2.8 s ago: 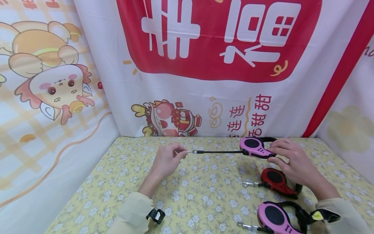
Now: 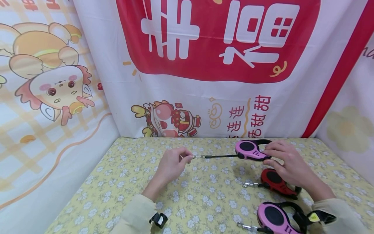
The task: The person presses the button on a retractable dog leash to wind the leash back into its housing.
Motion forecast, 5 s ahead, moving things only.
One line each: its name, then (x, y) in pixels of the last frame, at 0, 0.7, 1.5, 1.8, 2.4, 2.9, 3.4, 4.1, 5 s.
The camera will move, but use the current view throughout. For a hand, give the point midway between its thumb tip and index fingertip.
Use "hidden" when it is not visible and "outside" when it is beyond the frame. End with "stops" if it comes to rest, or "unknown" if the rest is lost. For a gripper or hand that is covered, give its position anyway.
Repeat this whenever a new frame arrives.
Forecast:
pink retractable dog leash: (252, 150) (252, 151) (250, 151) (249, 151) (248, 152) (247, 152) (247, 152) (244, 153) (242, 154)
left hand: (190, 157) (191, 157) (193, 159) (194, 160) (195, 159) (196, 160) (198, 160) (199, 161) (202, 162)
right hand: (259, 160) (258, 160) (257, 161) (256, 161) (256, 161) (255, 161) (254, 161) (253, 162) (249, 162)

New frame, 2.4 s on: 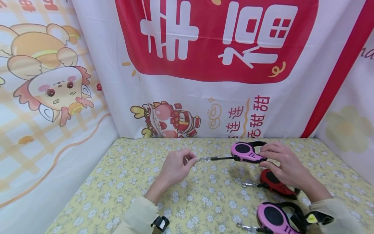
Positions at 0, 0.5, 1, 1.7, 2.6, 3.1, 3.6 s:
left hand: (194, 160) (196, 160) (197, 161) (199, 161) (202, 162) (203, 164) (206, 162)

